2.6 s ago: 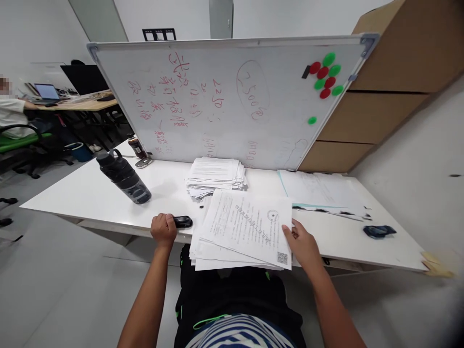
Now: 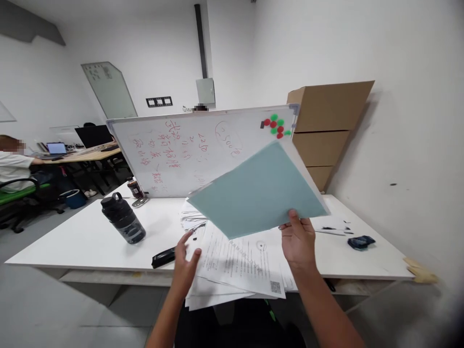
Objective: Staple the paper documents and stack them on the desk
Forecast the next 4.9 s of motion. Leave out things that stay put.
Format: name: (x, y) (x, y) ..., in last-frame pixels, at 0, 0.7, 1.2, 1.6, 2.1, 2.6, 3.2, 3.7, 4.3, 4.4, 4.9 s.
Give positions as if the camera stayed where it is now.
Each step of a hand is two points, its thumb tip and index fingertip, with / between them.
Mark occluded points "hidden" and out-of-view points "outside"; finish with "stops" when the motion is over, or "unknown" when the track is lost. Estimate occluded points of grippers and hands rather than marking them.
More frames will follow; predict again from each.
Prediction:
document with light blue cover: (257, 195) (246, 258) (247, 241) (242, 252) (279, 258) (283, 253) (253, 243) (231, 243) (224, 239) (221, 241) (222, 250)
left hand: (194, 247)/(190, 233) (214, 245)/(215, 241) (208, 253)/(207, 255) (207, 256)/(202, 253) (221, 287)/(214, 262) (217, 301)/(218, 270) (225, 305)/(220, 276) (176, 259)/(170, 248) (174, 255)/(169, 250) stops
right hand: (290, 211)/(290, 205) (286, 255)/(281, 248) (281, 256)/(281, 260) (286, 255)/(285, 257) (316, 266)/(317, 265) (319, 267)/(322, 269) (284, 235)/(283, 234) (255, 227)/(253, 226) (246, 227)/(242, 224) (244, 230)/(240, 227) (242, 233)/(239, 236)

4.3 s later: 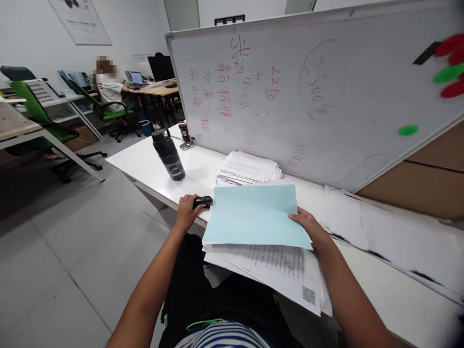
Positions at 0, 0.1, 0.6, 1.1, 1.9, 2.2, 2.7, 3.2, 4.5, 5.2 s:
document with light blue cover: (255, 217) (251, 218) (245, 226) (243, 221) (243, 223) (244, 226) (243, 229) (240, 224) (273, 241) (266, 237)
left hand: (202, 203)/(199, 197) (202, 203)/(199, 197) (202, 204)/(200, 198) (202, 203)/(199, 197) (203, 205)/(200, 198) (206, 190)/(203, 194) (213, 189)/(209, 196) (205, 184)/(203, 193) (205, 189)/(202, 196) (204, 188)/(201, 194)
right hand: (287, 214)/(282, 208) (284, 216)/(278, 209) (280, 219)/(273, 218) (280, 215)/(272, 220) (279, 218)/(271, 221) (278, 217)/(271, 220) (276, 218)/(268, 220) (267, 216)/(265, 220) (319, 247)/(323, 238) (347, 227)/(362, 224)

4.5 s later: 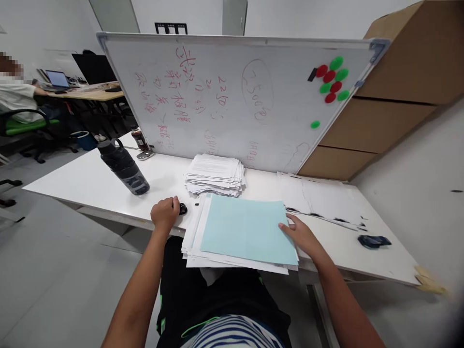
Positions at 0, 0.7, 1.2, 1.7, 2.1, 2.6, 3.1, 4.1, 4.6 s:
white paper document: (323, 200) (323, 200) (317, 192) (317, 191) (313, 191) (311, 190) (308, 190) (297, 186) (256, 217)
left hand: (176, 197)/(175, 205) (175, 196)/(173, 203) (176, 196)/(174, 203) (175, 196)/(173, 203) (175, 196)/(173, 203) (175, 197)/(173, 203) (175, 197)/(172, 203) (203, 213)/(205, 202) (213, 213)/(208, 206)
right hand: (280, 221)/(283, 214) (297, 200)/(305, 196) (308, 207)/(311, 197) (296, 203)/(305, 197) (304, 202)/(303, 198) (306, 200)/(304, 198) (308, 200)/(308, 198) (310, 218)/(295, 200) (326, 225)/(297, 214)

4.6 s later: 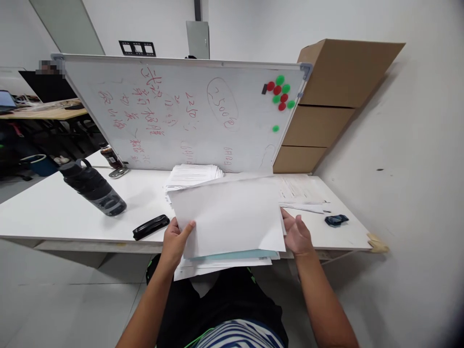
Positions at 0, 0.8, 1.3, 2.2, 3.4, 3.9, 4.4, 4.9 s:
white paper document: (228, 216) (220, 212) (229, 225) (214, 227) (200, 237) (196, 235) (229, 212) (230, 222)
left hand: (194, 221)/(189, 216) (193, 223)/(191, 222) (184, 220)/(174, 209) (159, 229)/(155, 223) (167, 209)/(163, 209) (148, 207)/(150, 207) (144, 218)/(150, 225) (144, 218)/(149, 224)
right hand: (291, 214)/(269, 208) (255, 214)/(253, 212) (262, 223)/(261, 223) (239, 221)/(239, 222) (228, 236)/(226, 227) (230, 240)/(229, 248) (260, 221)/(259, 225) (262, 231)/(265, 240)

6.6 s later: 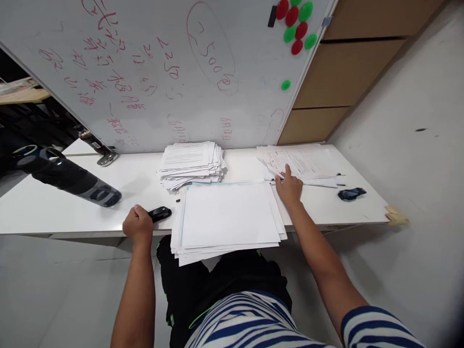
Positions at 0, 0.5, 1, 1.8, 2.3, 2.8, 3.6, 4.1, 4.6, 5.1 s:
black stapler: (156, 215) (155, 217) (156, 217) (158, 217) (155, 217) (116, 252) stops
white paper document with printed face: (299, 161) (299, 161) (299, 161) (297, 163) (296, 163) (278, 177) (221, 222) (217, 193) (231, 201) (229, 201)
left hand: (137, 208)/(145, 214) (136, 208)/(145, 213) (137, 208)/(145, 214) (137, 207)/(144, 213) (137, 207)/(145, 212) (146, 204)/(136, 198) (179, 215)/(177, 208) (182, 218)/(175, 207) (186, 214)/(186, 206) (194, 213)/(191, 202)
right hand: (279, 178)/(286, 166) (277, 180)/(281, 172) stops

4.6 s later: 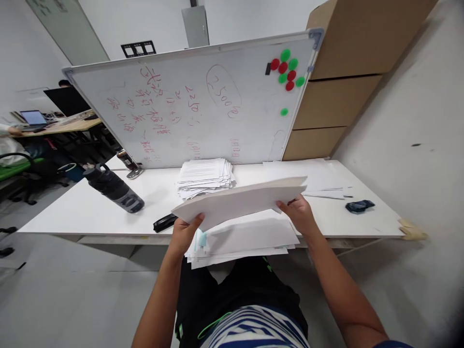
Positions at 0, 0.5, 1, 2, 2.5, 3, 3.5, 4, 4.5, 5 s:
white paper document with printed face: (239, 202) (238, 204) (238, 203) (247, 229) (230, 226) (219, 225) (216, 227) (209, 234) (210, 232) (211, 230)
left hand: (202, 216)/(201, 211) (208, 216)/(205, 208) (208, 214)/(204, 208) (178, 217)/(171, 212) (177, 220)/(171, 216) (175, 221)/(170, 217) (176, 222)/(171, 218) (169, 215)/(174, 216) (177, 196)/(174, 203) (182, 198)/(177, 199)
right hand: (275, 201)/(278, 194) (267, 209)/(267, 202) (268, 209)/(266, 202) (274, 226)/(272, 228) (255, 222)/(254, 222) (245, 220)/(244, 220) (239, 222)/(239, 223) (236, 222)/(231, 220) (236, 220)/(233, 221) (234, 225)/(234, 228)

